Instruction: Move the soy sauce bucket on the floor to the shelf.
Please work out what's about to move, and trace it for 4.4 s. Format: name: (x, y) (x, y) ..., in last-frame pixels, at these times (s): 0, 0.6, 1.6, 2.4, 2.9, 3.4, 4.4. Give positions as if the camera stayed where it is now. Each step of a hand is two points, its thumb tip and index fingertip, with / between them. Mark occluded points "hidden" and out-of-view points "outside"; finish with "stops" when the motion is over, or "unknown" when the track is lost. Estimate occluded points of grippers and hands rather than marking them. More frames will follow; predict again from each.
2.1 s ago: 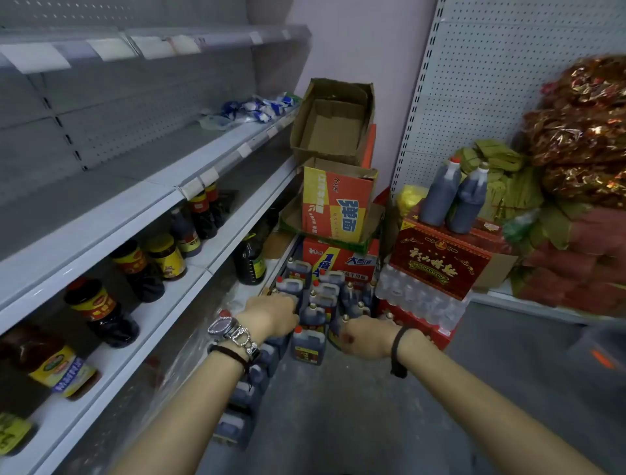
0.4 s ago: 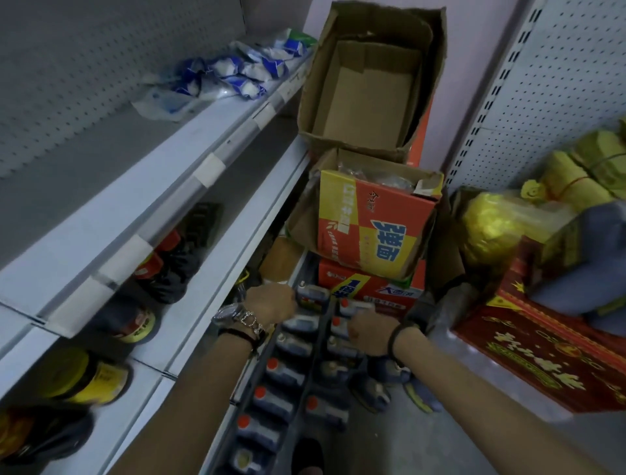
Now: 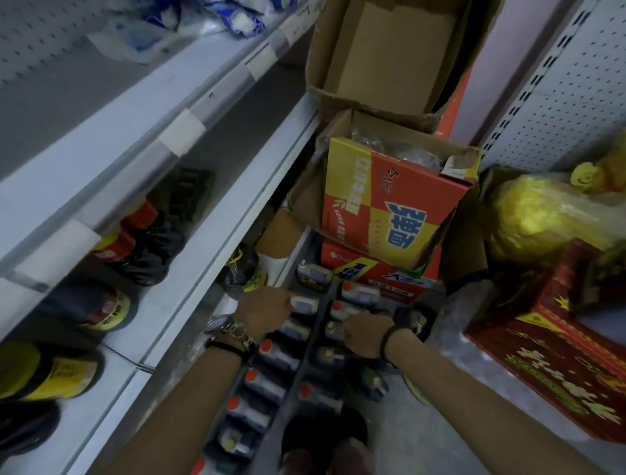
soy sauce jug with red cap: (303, 308) (303, 308) (303, 308) (299, 305) (298, 298) (297, 300) (292, 273)
left hand: (287, 291)/(287, 300) (290, 299)/(289, 300) (295, 308)/(291, 308) (296, 315)/(277, 293) (298, 314)/(273, 285) (293, 319)/(282, 291) (283, 303)/(267, 259)
right hand: (346, 333)/(351, 339) (324, 320)/(326, 319) (302, 310)/(305, 293) (303, 301)/(306, 300) (301, 290)/(307, 295) (296, 289)/(307, 294) (286, 250)/(304, 255)

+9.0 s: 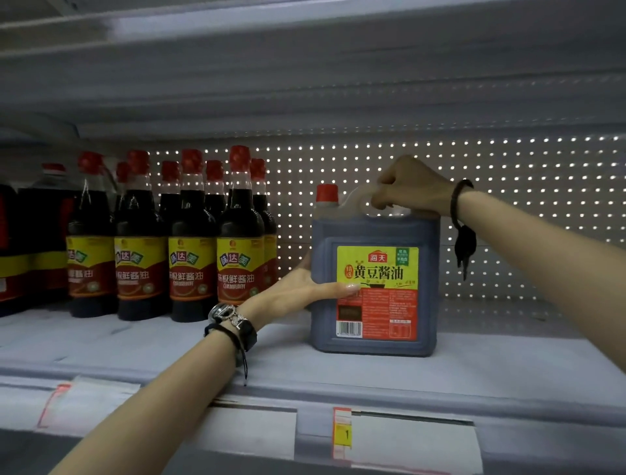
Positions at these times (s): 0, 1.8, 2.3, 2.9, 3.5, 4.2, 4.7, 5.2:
soy sauce jug with red cap: (376, 274) (355, 263) (347, 258) (345, 255) (345, 257) (345, 257) (345, 257) hidden
right hand: (376, 205)/(390, 207) (373, 327)/(383, 296) (359, 313)/(369, 284) (357, 308)/(369, 279) (382, 319)/(387, 305) (516, 361)/(522, 385) unknown

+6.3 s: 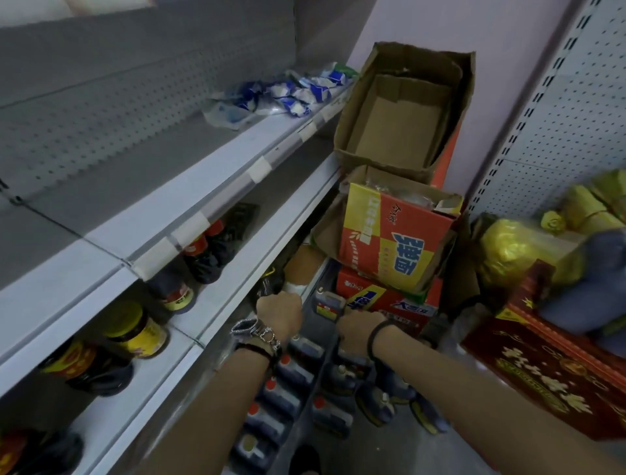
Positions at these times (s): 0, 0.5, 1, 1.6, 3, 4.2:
soy sauce jug with gold cap: (328, 306) (328, 306) (328, 306) (328, 306) (323, 309) (321, 317)
left hand: (295, 303)/(289, 304) (300, 264)/(293, 269) (311, 283)/(305, 286) (315, 311)/(313, 311) (313, 320)/(309, 320) (318, 337)/(298, 304)
right hand: (341, 337)/(345, 333) (335, 285)/(338, 287) (335, 299)/(336, 299) (331, 318)/(331, 318) (324, 310)/(329, 308) (322, 304)/(330, 310)

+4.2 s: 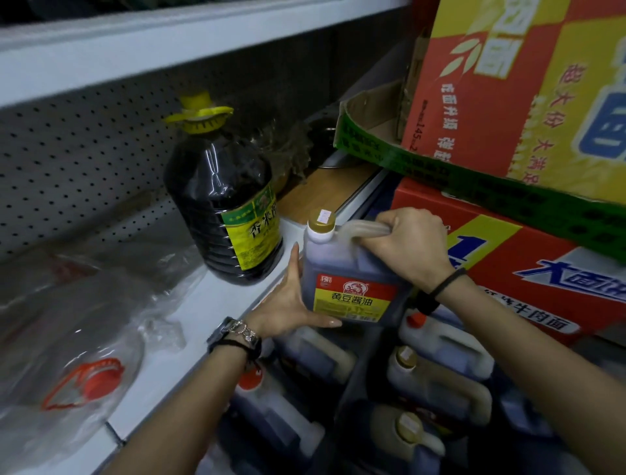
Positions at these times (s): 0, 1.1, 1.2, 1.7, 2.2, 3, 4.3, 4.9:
left hand: (343, 324)/(297, 238) outside unknown

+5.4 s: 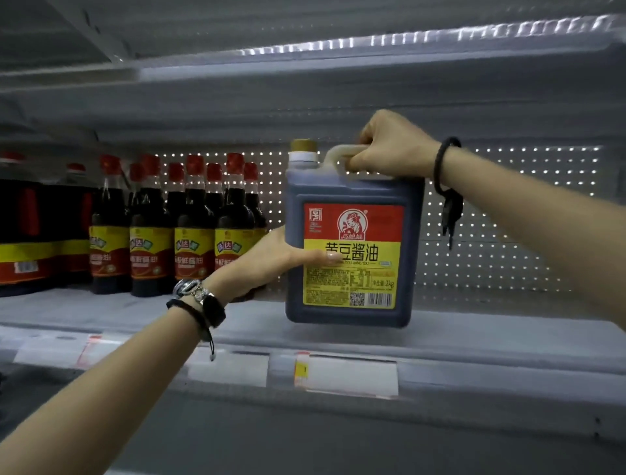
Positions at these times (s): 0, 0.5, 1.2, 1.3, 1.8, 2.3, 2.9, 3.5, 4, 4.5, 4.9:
soy sauce jug with gold cap: (353, 240) (321, 251) (319, 252) (316, 251) (321, 255) (317, 251) (316, 249) (316, 249) (314, 248) (309, 252) hidden
left hand: (340, 257)/(341, 238) (315, 262)/(317, 253) (307, 277)/(309, 257) (303, 293)/(307, 265) (296, 308)/(307, 282) (299, 304)/(292, 282) (300, 298)/(293, 276) (297, 295)/(292, 275) (300, 288)/(284, 286) (405, 265)/(393, 272) outside
right hand: (345, 166)/(361, 171) (323, 192)/(335, 194) (322, 199)/(336, 176) (331, 211)/(333, 203) (339, 318)/(350, 282) (339, 308)/(343, 291) (336, 302)/(345, 279) (332, 296)/(341, 278) (331, 293)/(344, 285) (431, 286)/(432, 295) outside

